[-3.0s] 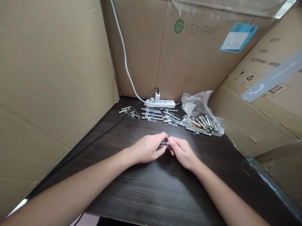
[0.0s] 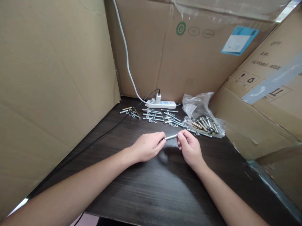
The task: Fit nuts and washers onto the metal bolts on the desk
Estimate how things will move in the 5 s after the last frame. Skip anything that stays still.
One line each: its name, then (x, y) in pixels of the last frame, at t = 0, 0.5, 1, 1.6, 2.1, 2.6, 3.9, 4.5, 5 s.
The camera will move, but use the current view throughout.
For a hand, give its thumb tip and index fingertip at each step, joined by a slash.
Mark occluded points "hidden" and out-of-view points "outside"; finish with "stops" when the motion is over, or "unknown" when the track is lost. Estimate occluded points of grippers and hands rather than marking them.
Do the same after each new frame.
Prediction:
silver expansion bolt: (171, 137) (170, 135) (210, 123) (206, 122) hidden hidden hidden hidden hidden
silver bolt with sleeve: (199, 132) (199, 132) (199, 132) (199, 132) (194, 130) (195, 131) (172, 131) (170, 138) (169, 142)
left hand: (166, 141)/(164, 144) (168, 145)/(162, 147) (162, 143)/(163, 147) (161, 142)/(163, 145) (161, 143)/(162, 146) (161, 144)/(162, 147) (163, 142)/(168, 123) (166, 150)/(171, 129) (165, 155)/(172, 129)
right hand: (179, 133)/(178, 140) (168, 141)/(167, 143) (210, 121)/(211, 123) (206, 123)/(208, 124) (201, 133)/(198, 133) (202, 134)/(199, 133) (173, 138)/(171, 138) (170, 143)/(168, 142) (169, 145)/(167, 143)

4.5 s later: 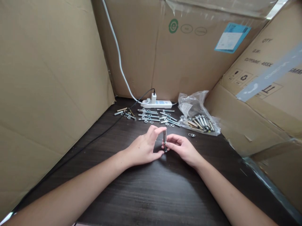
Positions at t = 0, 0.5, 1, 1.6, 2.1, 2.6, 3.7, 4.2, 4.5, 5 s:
silver bolt with sleeve: (165, 140) (164, 144) (162, 144) (162, 142) (162, 142) (162, 142) (164, 144) (167, 146) stops
flat metal washer: (190, 134) (190, 134) (190, 134) (190, 134) (190, 134) (190, 134) (186, 131) (171, 136) stops
left hand: (162, 152)/(166, 130) (162, 157)/(168, 130) (162, 154)/(165, 135) (160, 150)/(166, 134) (161, 150)/(166, 133) (161, 150)/(166, 133) (162, 153)/(168, 135) (164, 158)/(172, 137) (166, 158)/(173, 135) (167, 159)/(172, 136)
right hand: (166, 144)/(164, 143) (165, 146)/(163, 145) (163, 149)/(161, 147) (164, 149)/(163, 148) (197, 136)/(195, 134) (196, 138)/(192, 135) (186, 132)/(186, 132) (172, 137)/(168, 140) stops

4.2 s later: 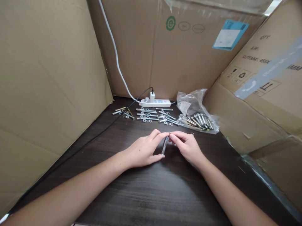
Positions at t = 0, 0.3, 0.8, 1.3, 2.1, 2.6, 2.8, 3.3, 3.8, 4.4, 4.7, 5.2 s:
flat metal washer: (169, 135) (169, 135) (169, 135) (168, 138) (163, 140) (163, 141) stops
split lock washer: (191, 133) (191, 133) (191, 133) (191, 133) (191, 133) (191, 133) (191, 132) (190, 132) (186, 132) (184, 127) (164, 136) (165, 137)
left hand: (163, 157)/(170, 136) (164, 157)/(171, 134) (165, 158)/(170, 135) (165, 161)/(169, 136) (160, 155)/(165, 138) (161, 157)/(164, 138) (161, 157)/(164, 138) (162, 157)/(165, 139) (162, 158)/(165, 139) (163, 159)/(166, 139) (163, 160)/(167, 139) (166, 161)/(169, 137)
right hand: (170, 136)/(166, 138) (170, 136)/(166, 137) (170, 137)/(167, 137) (169, 140)/(166, 139) (182, 132)/(179, 131) (195, 135)/(192, 134) (195, 135)/(191, 133) (195, 133)/(193, 134) (189, 132)/(188, 132) (185, 130)/(184, 130) (168, 138)/(166, 139) (168, 138)/(167, 139)

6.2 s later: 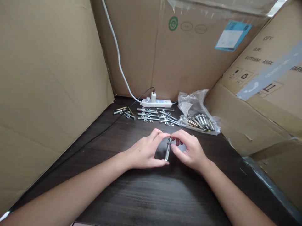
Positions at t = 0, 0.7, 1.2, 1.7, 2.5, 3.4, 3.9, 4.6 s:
silver bolt with sleeve: (168, 150) (167, 147) (163, 147) (163, 146) (165, 148) (167, 149) (167, 151) (167, 151)
silver hex nut: (193, 136) (193, 136) (193, 136) (192, 135) (173, 138) (170, 137) stops
left hand: (168, 165)/(171, 137) (165, 156)/(172, 137) (160, 153)/(169, 139) (160, 153)/(167, 138) (161, 155)/(170, 140) (165, 160)/(174, 143) (165, 160)/(175, 146) (164, 159)/(175, 147)
right hand: (173, 146)/(171, 141) (176, 146)/(170, 138) (175, 144)/(169, 136) (192, 137)/(192, 136) (173, 138)/(170, 136) (172, 138)/(167, 136) (172, 140)/(168, 139) (172, 139)/(169, 138)

